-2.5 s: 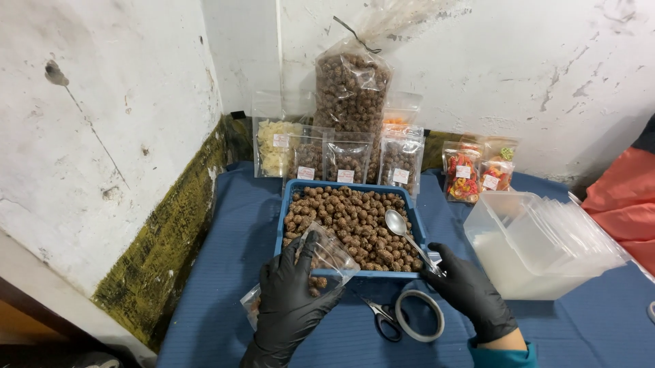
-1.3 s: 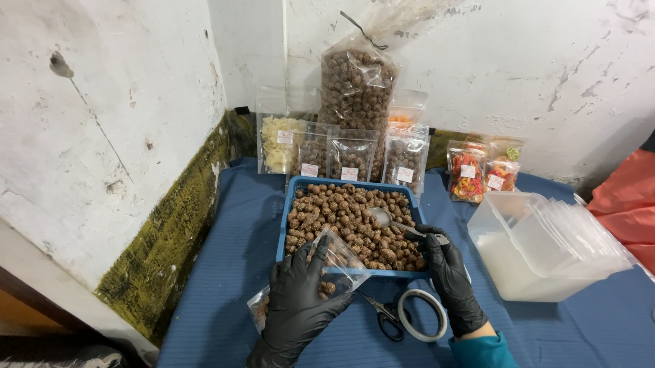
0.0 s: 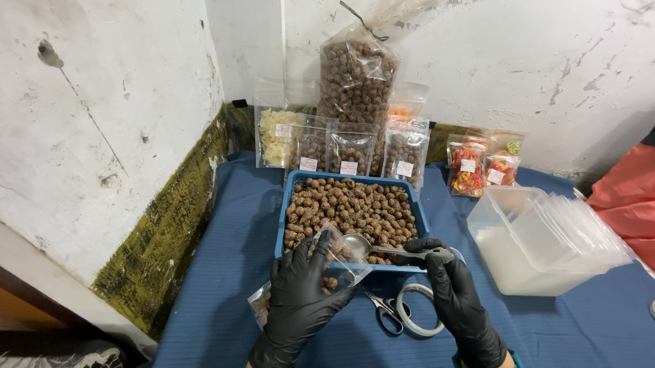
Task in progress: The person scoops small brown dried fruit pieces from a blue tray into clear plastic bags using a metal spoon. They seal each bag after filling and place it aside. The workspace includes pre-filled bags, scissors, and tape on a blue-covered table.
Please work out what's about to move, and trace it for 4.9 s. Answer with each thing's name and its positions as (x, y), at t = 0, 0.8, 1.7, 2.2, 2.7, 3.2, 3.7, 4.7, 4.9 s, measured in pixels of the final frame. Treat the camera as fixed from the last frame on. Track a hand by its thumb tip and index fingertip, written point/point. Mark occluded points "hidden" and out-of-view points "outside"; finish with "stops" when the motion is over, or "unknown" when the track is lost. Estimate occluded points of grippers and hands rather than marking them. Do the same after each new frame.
metal spoon: (394, 251) (415, 232) (408, 233) (413, 237) (423, 227) (416, 227) (412, 227) (413, 226) (408, 235)
clear zip pouch of brown dried fruit: (315, 278) (316, 279) (315, 278) (317, 278) (316, 278) (316, 277) (316, 277) (318, 277) (326, 271)
right hand: (434, 258)/(410, 249) (440, 235)/(426, 228) (463, 235)/(439, 231) (459, 241)/(437, 235) (447, 230)/(433, 225) (450, 230)/(432, 228) (455, 227)/(434, 226) (451, 233)/(433, 227) (435, 243)/(423, 235)

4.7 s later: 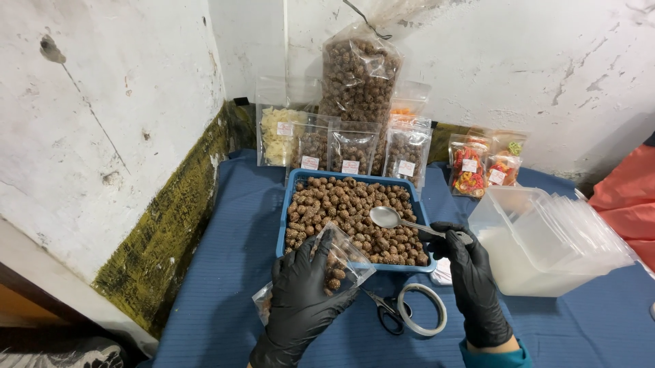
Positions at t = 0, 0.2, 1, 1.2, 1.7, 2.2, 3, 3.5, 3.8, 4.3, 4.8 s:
clear zip pouch of brown dried fruit: (319, 276) (328, 270) (354, 266) (344, 272) (387, 256) (373, 269) (349, 280) (348, 292) (353, 288) (392, 256) (380, 232)
left hand: (358, 278)/(330, 229) (363, 279)/(334, 225) (342, 270)/(283, 211) (324, 260)/(294, 211) (365, 280)/(361, 283) (358, 280)/(356, 257) (352, 268)/(347, 244) (347, 265)/(348, 256) (349, 266)/(349, 255) (367, 289)/(376, 270) (357, 269)/(356, 250)
right hand: (453, 233)/(435, 227) (436, 243)/(424, 235) (383, 274)/(372, 256) (381, 273)/(367, 256) (384, 284)/(384, 237) (375, 288)/(370, 249) (353, 292)/(347, 275) (350, 298)/(347, 277) (359, 289)/(353, 267) (403, 255)/(401, 241) (371, 285)/(364, 264)

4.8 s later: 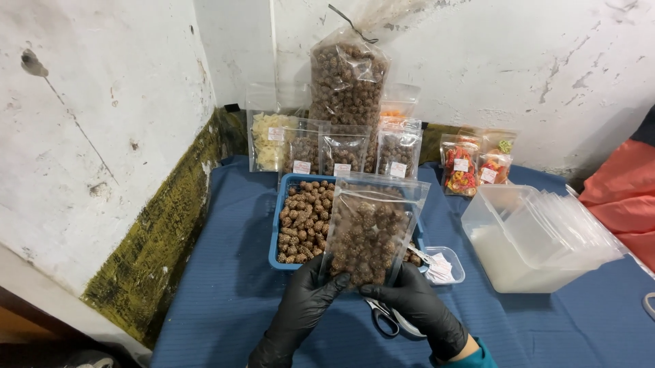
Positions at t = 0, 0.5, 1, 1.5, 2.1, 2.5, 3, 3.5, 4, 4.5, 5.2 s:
clear zip pouch of brown dried fruit: (370, 235) (346, 266) (350, 288) (353, 305) (356, 308) (357, 305) (363, 311) (358, 309) (356, 312) (368, 320) (378, 318)
left hand: (348, 273)/(348, 253) (340, 270)/(336, 242) (350, 280)/(346, 262) (353, 288)/(349, 279) (358, 291)/(357, 289) (349, 289)/(353, 282) (357, 316)/(360, 296) (350, 296)/(349, 285) (348, 292)/(343, 286) (364, 309)/(362, 298) (356, 288)/(351, 295)
right hand: (363, 288)/(356, 267) (351, 294)/(343, 270) (381, 278)/(382, 268) (367, 289)/(374, 289) (363, 293)/(361, 289) (374, 287)/(369, 282) (379, 305)/(376, 291) (379, 292)/(381, 288) (395, 282)/(399, 271) (385, 303)/(385, 297) (401, 265)/(399, 269)

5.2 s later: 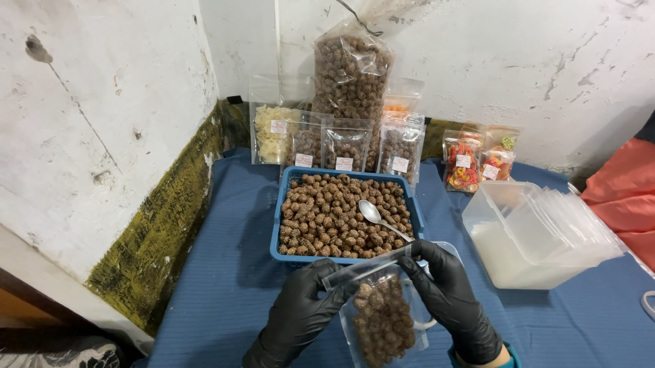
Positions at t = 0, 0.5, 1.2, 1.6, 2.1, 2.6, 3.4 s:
clear zip pouch of brown dried fruit: (379, 311) (369, 315) (357, 288) (337, 325) (327, 330) (327, 328) (322, 330)
left hand: (357, 281)/(352, 288) (368, 286)/(369, 284) (327, 266)/(329, 265) (288, 269)/(283, 241) (355, 335)/(343, 295) (354, 340)/(340, 294) (345, 333)/(332, 289)
right hand: (402, 259)/(400, 263) (379, 284)/(380, 283) (382, 274)/(367, 248) (363, 319)/(349, 291) (360, 316)/(361, 299) (438, 267)/(440, 253) (448, 254)/(450, 250)

